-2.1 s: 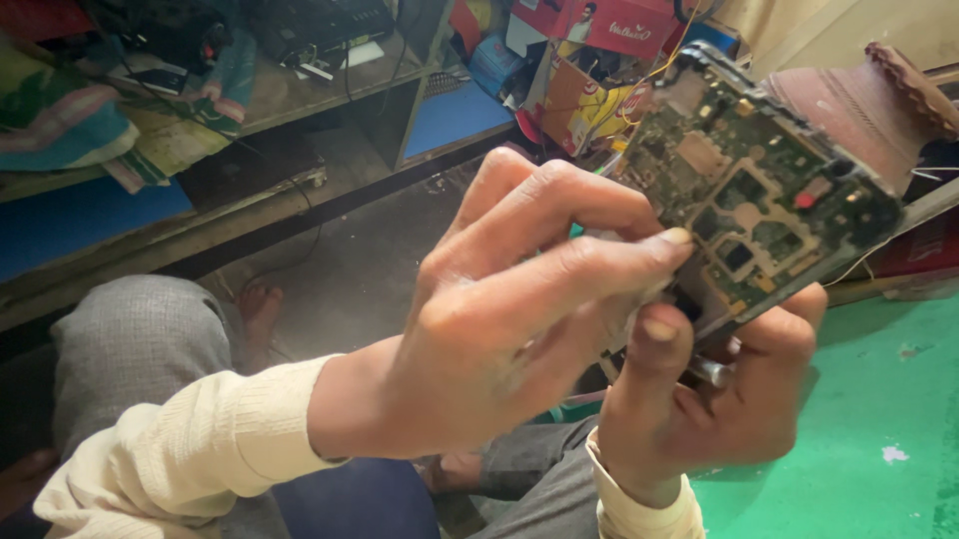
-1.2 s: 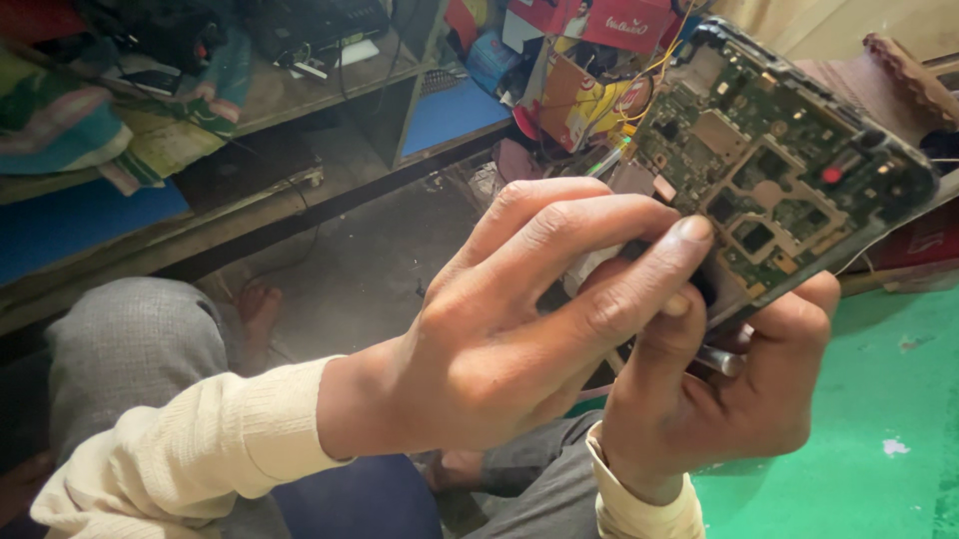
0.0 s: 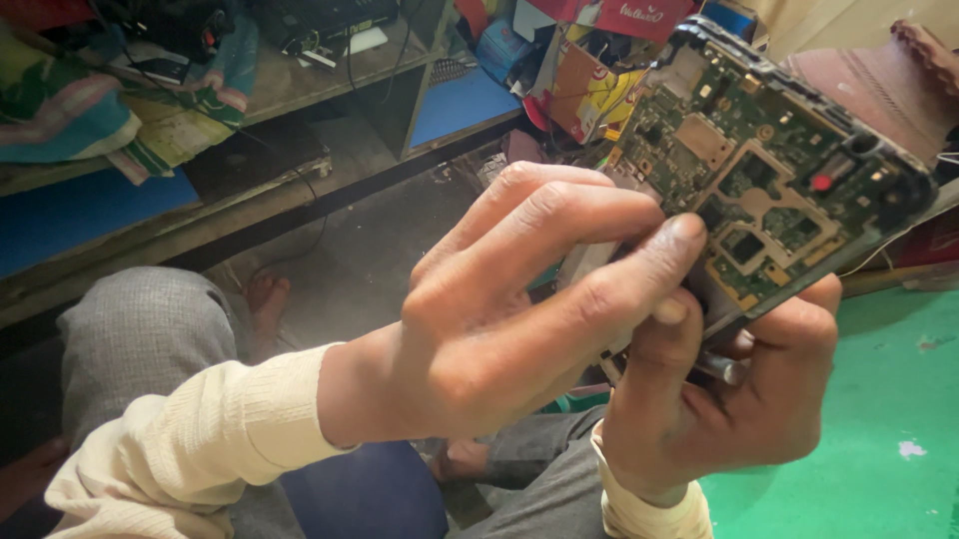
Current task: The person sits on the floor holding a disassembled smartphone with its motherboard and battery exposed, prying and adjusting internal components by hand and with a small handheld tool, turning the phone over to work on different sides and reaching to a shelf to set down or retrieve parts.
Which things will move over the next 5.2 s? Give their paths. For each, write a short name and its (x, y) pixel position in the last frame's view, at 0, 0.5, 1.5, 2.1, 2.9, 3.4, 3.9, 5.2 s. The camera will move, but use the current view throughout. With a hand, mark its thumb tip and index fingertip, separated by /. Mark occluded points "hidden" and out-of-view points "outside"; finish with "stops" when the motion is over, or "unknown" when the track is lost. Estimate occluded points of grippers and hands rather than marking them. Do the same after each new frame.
disassembled smartphone: (749, 195) (743, 194) (749, 199) (758, 174) (722, 164) (614, 188) (618, 220) (677, 256)
thin silver hand tool: (719, 367) (721, 365) (723, 368) (730, 345) (748, 285) (688, 290) (684, 347) hidden
left hand: (655, 298)/(691, 224) (633, 296)/(682, 229) (627, 298)/(683, 233) (630, 307)/(680, 227) (618, 234)/(629, 116) (615, 219)/(605, 130) (592, 252)/(586, 146) (633, 325)/(635, 200)
right hand: (676, 293)/(699, 310) (687, 277)/(702, 298) (676, 292)/(703, 299) (695, 239)/(706, 267) (699, 227)/(701, 233) (631, 260)/(636, 239) (596, 320)/(636, 272) (698, 322)/(703, 234)

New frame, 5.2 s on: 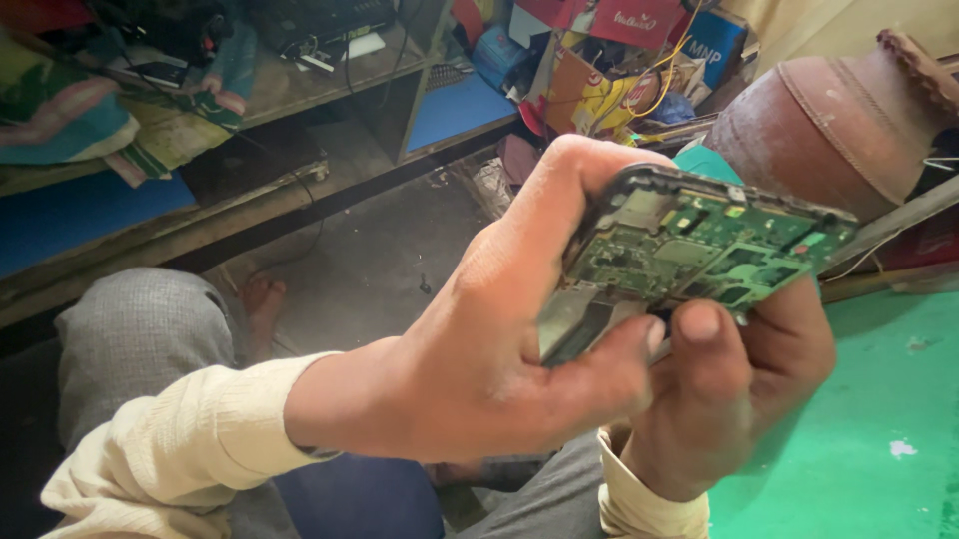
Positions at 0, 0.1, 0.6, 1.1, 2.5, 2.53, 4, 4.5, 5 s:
disassembled smartphone: (682, 258) (678, 256) (698, 287) (689, 274) (723, 305) (722, 305) (755, 327) (790, 390) (846, 425)
left hand: (640, 325)/(643, 203) (643, 328)/(640, 200) (636, 348)/(654, 230) (651, 331)/(641, 223) (627, 341)/(668, 289) (625, 340)/(668, 289) (634, 373)/(709, 313) (715, 461)/(758, 353) (686, 486)/(779, 406)
right hand: (703, 322)/(705, 236) (703, 320)/(705, 237) (720, 357)/(703, 283) (699, 342)/(697, 277) (715, 364)/(696, 322) (715, 366)/(696, 317) (712, 367)/(762, 276) (708, 363)/(763, 277) (702, 365)/(759, 282)

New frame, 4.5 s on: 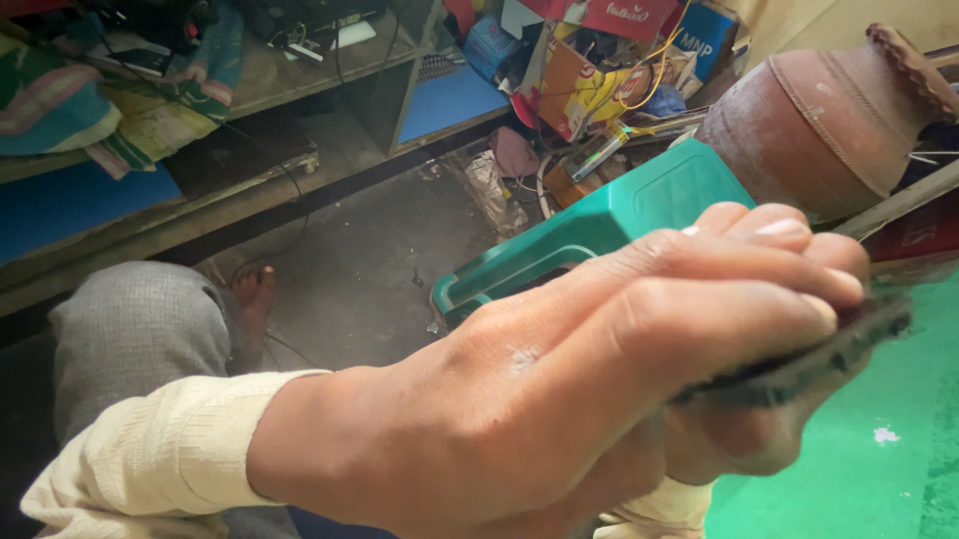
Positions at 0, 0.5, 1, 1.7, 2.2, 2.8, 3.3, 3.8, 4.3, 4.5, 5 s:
disassembled smartphone: (794, 362) (849, 394) (714, 275) (728, 308) (774, 328) (715, 316) (771, 410) (772, 433) (784, 425) (798, 447) (803, 439)
thin silver hand tool: hidden hidden (798, 318) (802, 349) (784, 447) (773, 513) hidden hidden hidden hidden hidden
left hand: (726, 429)/(772, 321) (699, 453)/(793, 370) (635, 329)/(694, 197) (632, 352)/(711, 253) (624, 368)/(706, 277) (661, 370)/(697, 236) (676, 421)/(768, 304) (710, 442)/(815, 340) (717, 440)/(818, 357) (722, 436)/(824, 353) (716, 413)/(823, 340)
right hand: (711, 342)/(762, 258) (706, 344)/(758, 264) (704, 335)/(759, 258) (712, 373)/(868, 292) (681, 344)/(732, 371) (669, 383)/(703, 394) (727, 429)/(747, 455) (751, 397)/(771, 422) (765, 382)/(775, 403) (769, 381)/(778, 397) (765, 387)/(761, 388)

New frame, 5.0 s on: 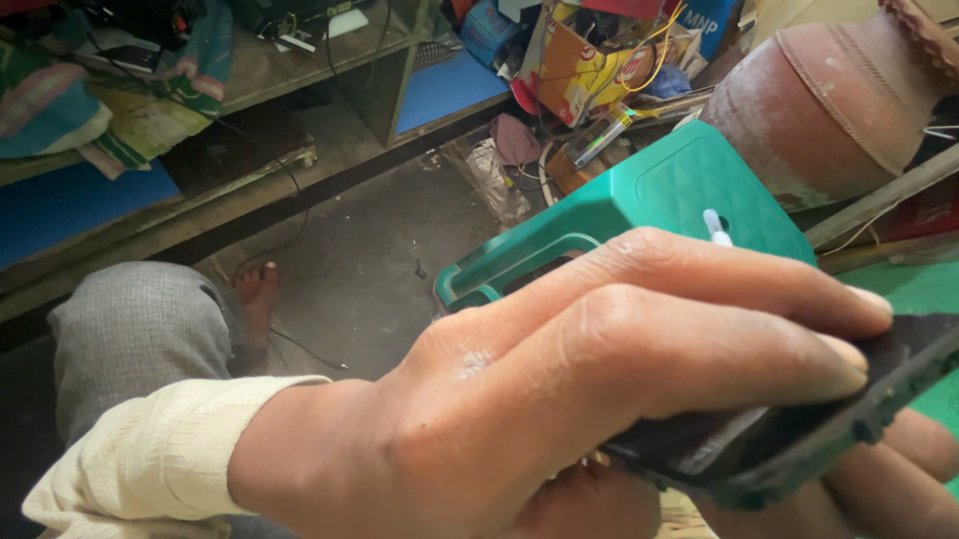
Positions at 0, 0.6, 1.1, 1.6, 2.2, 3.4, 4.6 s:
disassembled smartphone: (787, 427) (772, 391) (707, 327) (623, 247) (637, 298) (621, 270) (649, 287)
left hand: (701, 404)/(801, 333) (670, 394)/(757, 329) (619, 371)/(688, 304) (613, 303)/(615, 154) (633, 350)/(615, 219) (560, 345)/(580, 188) (612, 344)/(606, 192)
right hand: (753, 375)/(750, 376) (724, 377)/(725, 358) (689, 370)/(700, 331) (617, 293)/(649, 307) (666, 351)/(761, 277) (661, 343)/(726, 261) (732, 360)/(696, 304)

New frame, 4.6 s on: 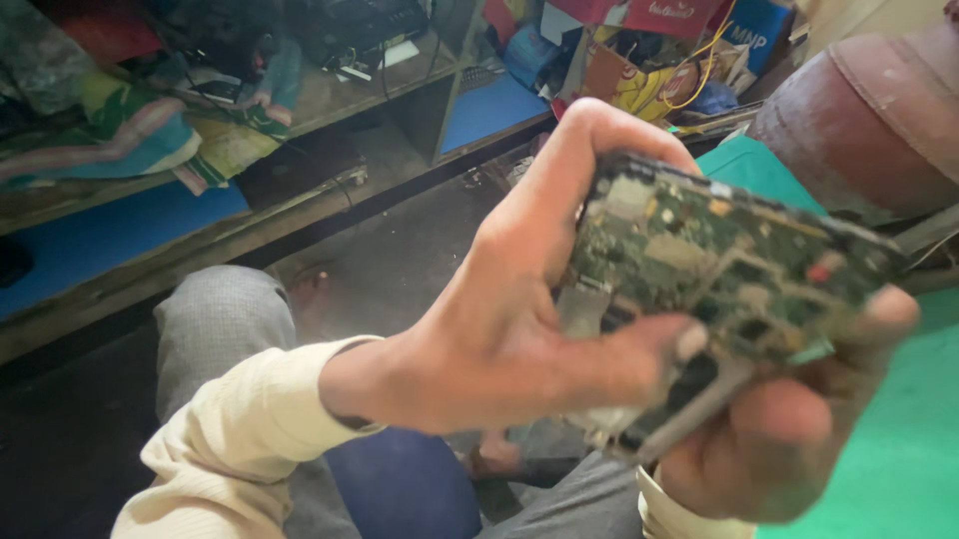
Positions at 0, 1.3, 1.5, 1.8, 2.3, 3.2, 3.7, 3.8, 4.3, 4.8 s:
disassembled smartphone: (704, 292) (634, 204) (627, 199) (610, 191) (614, 192) (656, 185) (664, 167) (655, 135) (631, 93) (689, 181)
thin silver hand tool: hidden hidden hidden hidden hidden hidden hidden (722, 239) (834, 313) hidden
left hand: (668, 346)/(660, 198) (614, 184)/(615, 120) (626, 184)/(619, 112) (640, 193)/(620, 100) (642, 204)/(614, 104) (653, 244)/(628, 52) (642, 245)/(649, 137) (645, 206)/(650, 108) (607, 148)/(641, 66) (625, 154)/(657, 148)
right hand: (795, 366)/(754, 311) (704, 245)/(659, 258) (703, 234)/(655, 250) (686, 225)/(644, 250) (698, 213)/(664, 250) (763, 200)/(706, 222) (776, 208)/(705, 220) (845, 213)/(768, 201) outside (905, 249)/(795, 263)

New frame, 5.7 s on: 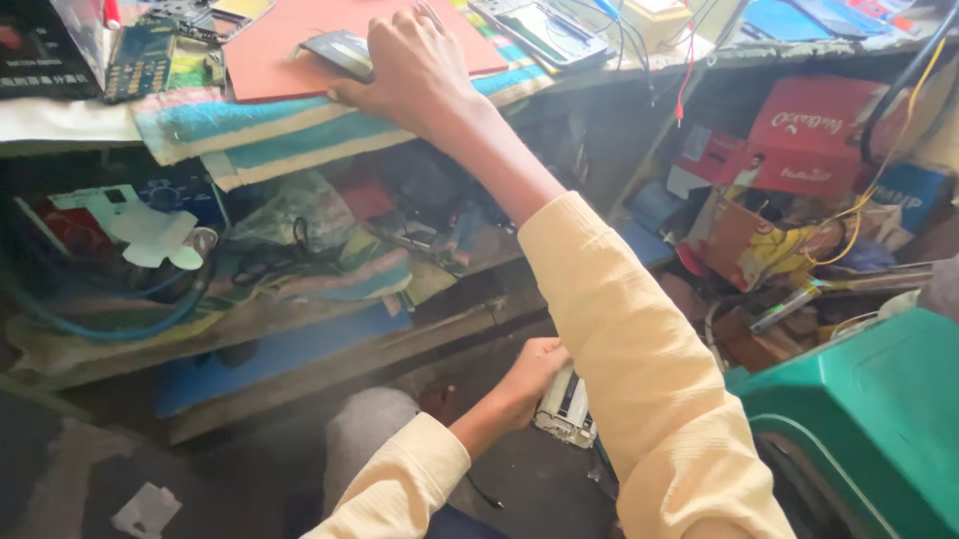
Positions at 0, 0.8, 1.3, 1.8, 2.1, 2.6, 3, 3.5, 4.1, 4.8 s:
disassembled smartphone: (566, 401) (543, 362) (548, 354) (552, 336) (525, 295) (603, 313) (634, 333) (639, 336) (641, 339) (655, 336)
small green circuit board: hidden (358, 58) (370, 61) (387, 65) (611, 286) (694, 398) (683, 405) (686, 400) (673, 408) (670, 402)
flat black phone battery: (340, 54) (410, 38) (436, 32) hidden hidden hidden hidden hidden hidden hidden
left hand: (588, 339)/(601, 357) (547, 323)/(562, 329) (550, 319)/(563, 324) (543, 306)/(558, 303) (504, 280)/(517, 267) (623, 340)/(578, 287) (650, 363)/(605, 302) (656, 364)/(615, 302) (649, 365)/(609, 303) (659, 353)/(608, 296)

